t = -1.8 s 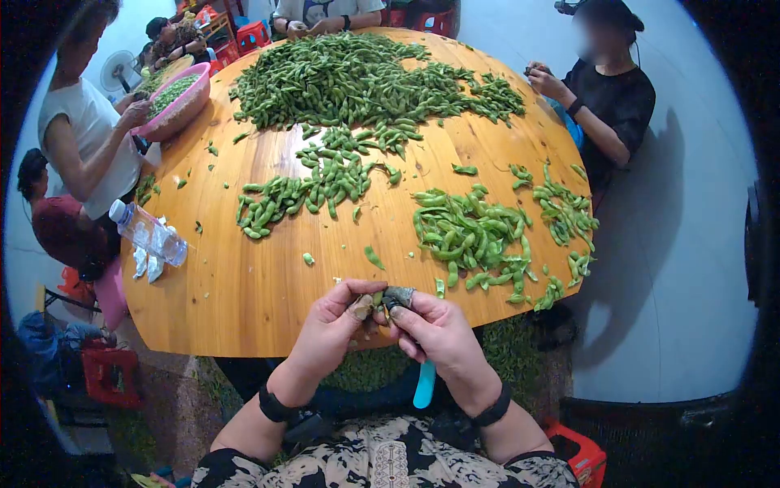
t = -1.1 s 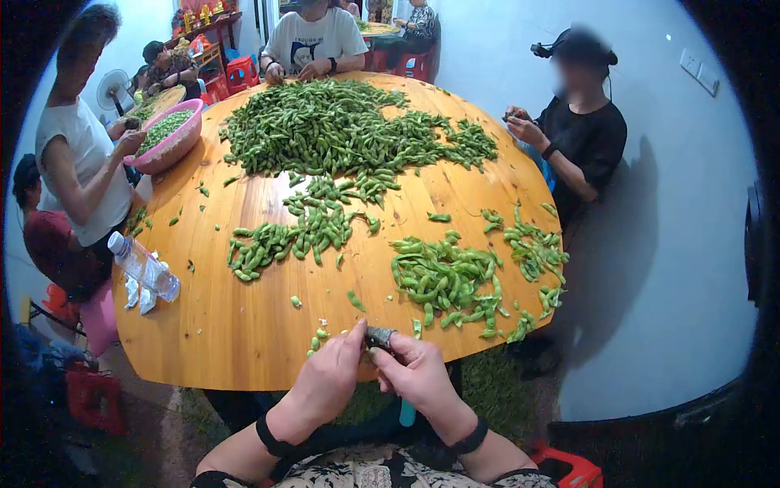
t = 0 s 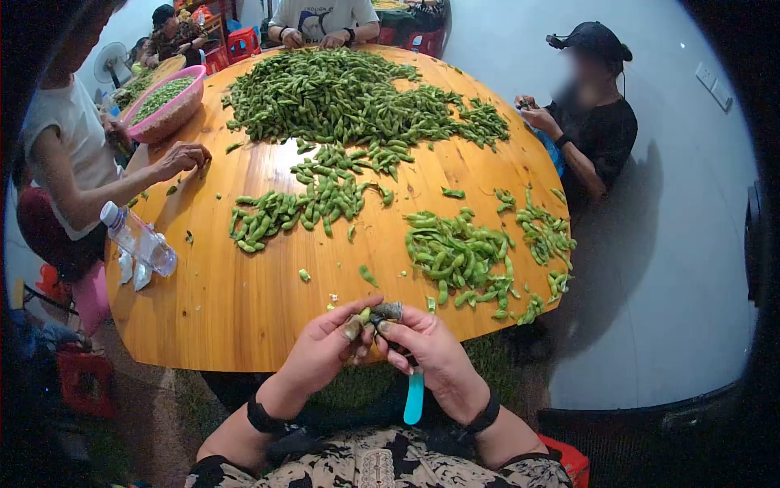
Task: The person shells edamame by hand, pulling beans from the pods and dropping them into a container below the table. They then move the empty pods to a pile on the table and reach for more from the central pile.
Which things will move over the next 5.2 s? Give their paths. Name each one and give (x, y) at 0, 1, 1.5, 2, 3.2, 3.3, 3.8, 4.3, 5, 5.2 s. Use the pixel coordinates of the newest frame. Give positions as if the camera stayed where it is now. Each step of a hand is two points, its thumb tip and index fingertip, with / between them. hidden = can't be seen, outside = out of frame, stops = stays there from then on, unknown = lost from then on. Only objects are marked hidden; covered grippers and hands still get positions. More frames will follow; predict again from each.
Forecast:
small knife with turquoise handle: (414, 378) (408, 381) (409, 376) (463, 337) (465, 340) (465, 341) (478, 331) (491, 322) (429, 330) (424, 333)
green edamame pod: (366, 316) (360, 318) (365, 320) (457, 257) hidden hidden hidden hidden hidden hidden
left hand: (358, 330)/(381, 305) (355, 314)/(363, 313) (349, 322)/(370, 301) (292, 289)/(300, 266) (349, 425)/(347, 420) (347, 427)/(345, 424) (340, 431)/(351, 420) (335, 210)/(343, 204) (378, 269)/(386, 245) (380, 279)/(393, 250)
right hand: (386, 324)/(373, 324) (378, 326)/(370, 322) (381, 324)/(370, 315) (461, 278)/(452, 270) (463, 283)/(455, 288) (463, 283)/(455, 287) (412, 313)/(408, 304) (462, 268)/(457, 262) (404, 276)/(396, 282) (400, 278)/(394, 284)

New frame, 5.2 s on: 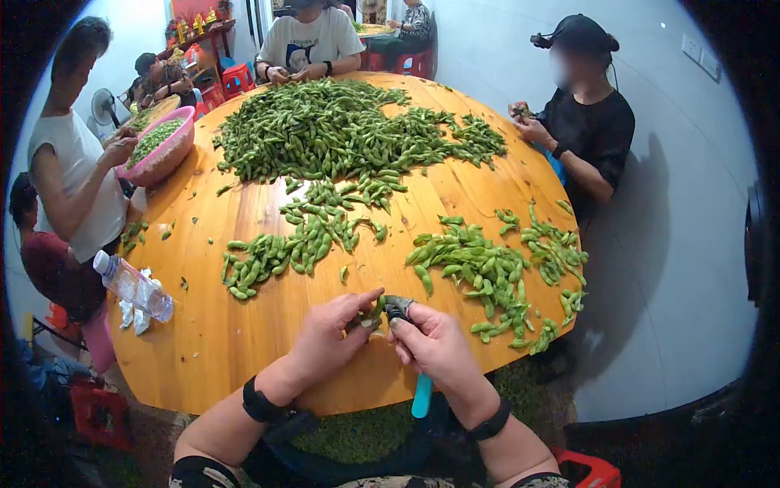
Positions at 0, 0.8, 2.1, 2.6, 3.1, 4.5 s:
small knife with turquoise handle: (423, 378) (417, 375) (410, 381) (393, 405) (397, 400) (459, 372)
green edamame pod: (378, 309) (372, 309) (375, 302) (373, 311) (372, 319) (376, 337)
left hand: (373, 323)/(384, 291) (367, 315)/(381, 295) (367, 315)/(375, 300) (360, 314)/(370, 310) (358, 318)/(366, 313) (351, 326)/(352, 318)
right hand: (393, 322)/(386, 329) (393, 317)/(383, 315) (384, 322)/(373, 314) (379, 337)/(374, 324) (377, 339)/(373, 320) (448, 315)/(439, 303)

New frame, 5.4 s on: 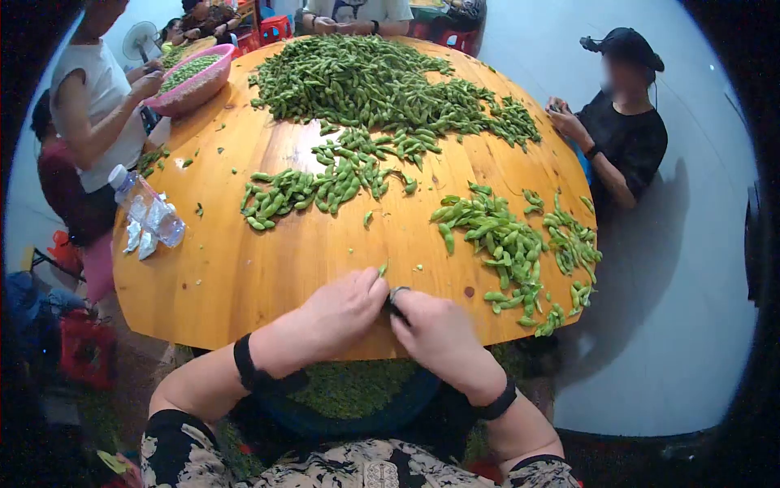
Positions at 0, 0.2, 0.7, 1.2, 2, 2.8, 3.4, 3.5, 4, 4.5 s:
small knife with turquoise handle: hidden hidden hidden (455, 326) (428, 328) (434, 318) (417, 336) (415, 334) (412, 337) (491, 323)
green edamame pod: hidden hidden hidden (376, 219) (394, 254) (393, 246) (386, 248) (387, 248) (384, 254) (434, 282)
left hand: (369, 310)/(372, 298) (343, 371)/(350, 356) (358, 209)/(350, 202) (366, 224)/(358, 216) (385, 263)/(405, 233) (389, 240)/(408, 230) (380, 241)/(396, 238) (380, 242)/(396, 246) (375, 250)/(390, 254) (357, 243)/(371, 238)
right hand: (398, 315)/(401, 306) (414, 298)/(418, 290) (473, 274)/(474, 269) (425, 262)/(412, 250) (403, 264)/(395, 266) (414, 258)/(403, 253) (400, 267)/(392, 255) (402, 265)/(394, 255) (398, 269)/(391, 257) (495, 257)/(487, 250)

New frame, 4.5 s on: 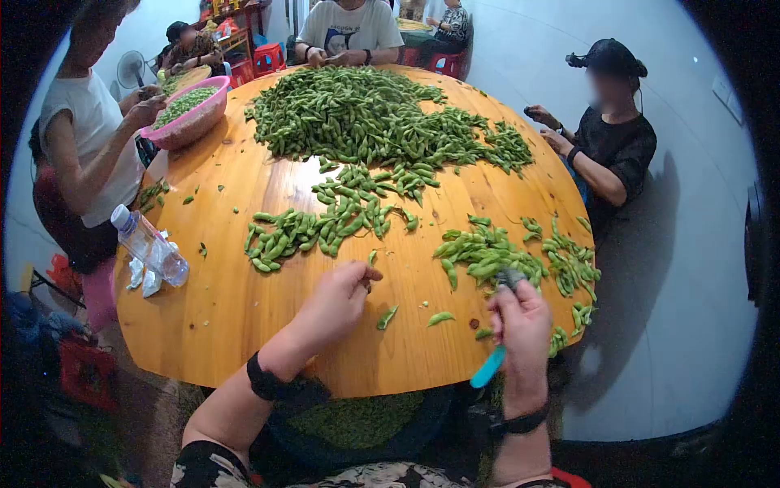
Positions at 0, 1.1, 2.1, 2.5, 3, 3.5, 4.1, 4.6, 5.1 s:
small knife with turquoise handle: (497, 354) (500, 383) (454, 377) (453, 378) (456, 376) (454, 381) (452, 390) (440, 375) (443, 370)
left hand: (363, 285)/(377, 278) (384, 376)/(394, 367) (410, 316)/(429, 287) (403, 318)/(421, 295) (411, 315)/(420, 298) (414, 311)/(426, 293) (411, 314)/(431, 295) (407, 304)/(423, 272) (408, 305)/(425, 281)
right hand: (499, 291)/(491, 285) (497, 330)/(491, 317) (435, 320)/(429, 332) (435, 323)/(426, 327) (439, 319)/(430, 320) (442, 318)/(430, 324) (443, 330)/(432, 329) (433, 312)/(419, 311) (431, 311)/(419, 304)

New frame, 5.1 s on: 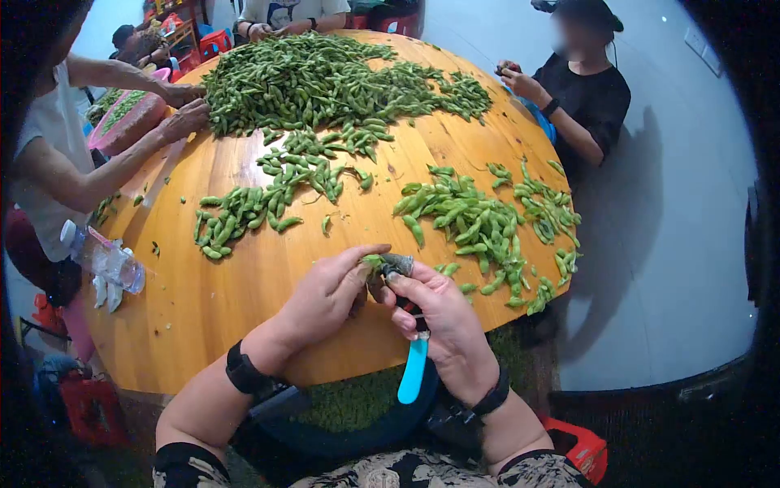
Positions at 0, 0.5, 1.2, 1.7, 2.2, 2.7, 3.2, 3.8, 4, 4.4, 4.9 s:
small knife with turquoise handle: (419, 342) (419, 335) (419, 335) (484, 321) (433, 326) (412, 343) (413, 328) (415, 335) (413, 341) (429, 354) (446, 352)
green edamame pod: hidden hidden hidden hidden (368, 251) (370, 261) (369, 253) (367, 255) (364, 260) (385, 281) (408, 277)
left hand: (367, 272)/(384, 241) (364, 253)/(377, 250) (347, 269)/(360, 271) (303, 195)/(300, 190) (365, 260)/(375, 234) (358, 274)/(370, 246) (359, 259)/(370, 249) (364, 256)/(373, 246) (356, 261)/(373, 257) (362, 275)/(386, 267) (357, 274)/(382, 269)
right hand: (395, 275)/(380, 269) (386, 262)/(373, 250) (401, 264)/(390, 248) (476, 258)/(465, 254) (399, 265)/(387, 272) (381, 273)/(374, 281) (386, 263)/(375, 262) (383, 269)/(372, 264) (383, 276)/(374, 271) (403, 288)/(392, 279) (427, 287)/(414, 269)

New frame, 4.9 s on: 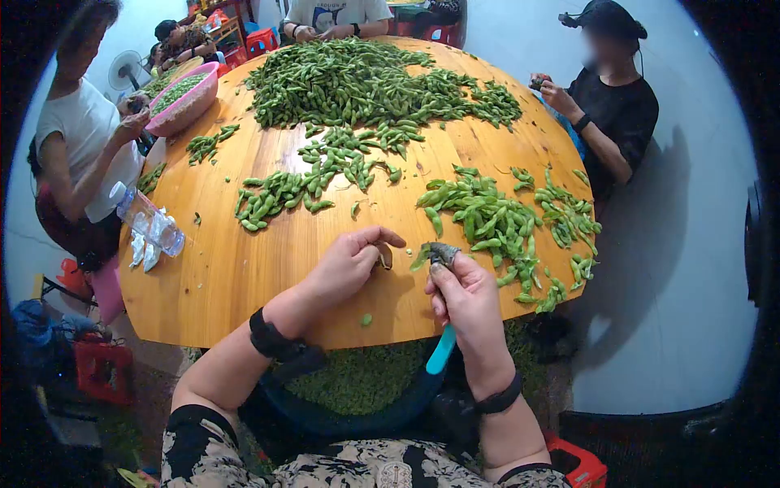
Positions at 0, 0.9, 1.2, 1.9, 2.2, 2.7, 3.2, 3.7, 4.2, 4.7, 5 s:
small knife with turquoise handle: (447, 331) (480, 320) (438, 317) (419, 322) (417, 320) (417, 321) (419, 313) (424, 317) (416, 317) (420, 314) (424, 314)
green edamame pod: hidden hidden (363, 230) (387, 245) (386, 249) (387, 252) (380, 244) (392, 240) stops
left hand: (375, 251)/(399, 249) (321, 208)/(321, 198) (365, 233)/(372, 224) (384, 248)/(392, 239) (377, 250)/(390, 240) (376, 252)/(390, 237) (372, 236)/(386, 239) (386, 256)/(393, 233) (373, 255)/(387, 228) (378, 253)/(389, 239) (378, 242)/(392, 237)
right hand: (435, 267)/(427, 250) (471, 257)/(461, 244) (413, 259)/(402, 259) (399, 262)/(391, 267) (398, 259)/(389, 259) (396, 257)/(388, 261) (399, 255)/(388, 250) (404, 254)/(396, 246) (394, 258)/(384, 256) (397, 255)/(388, 252) (398, 255)/(386, 249)

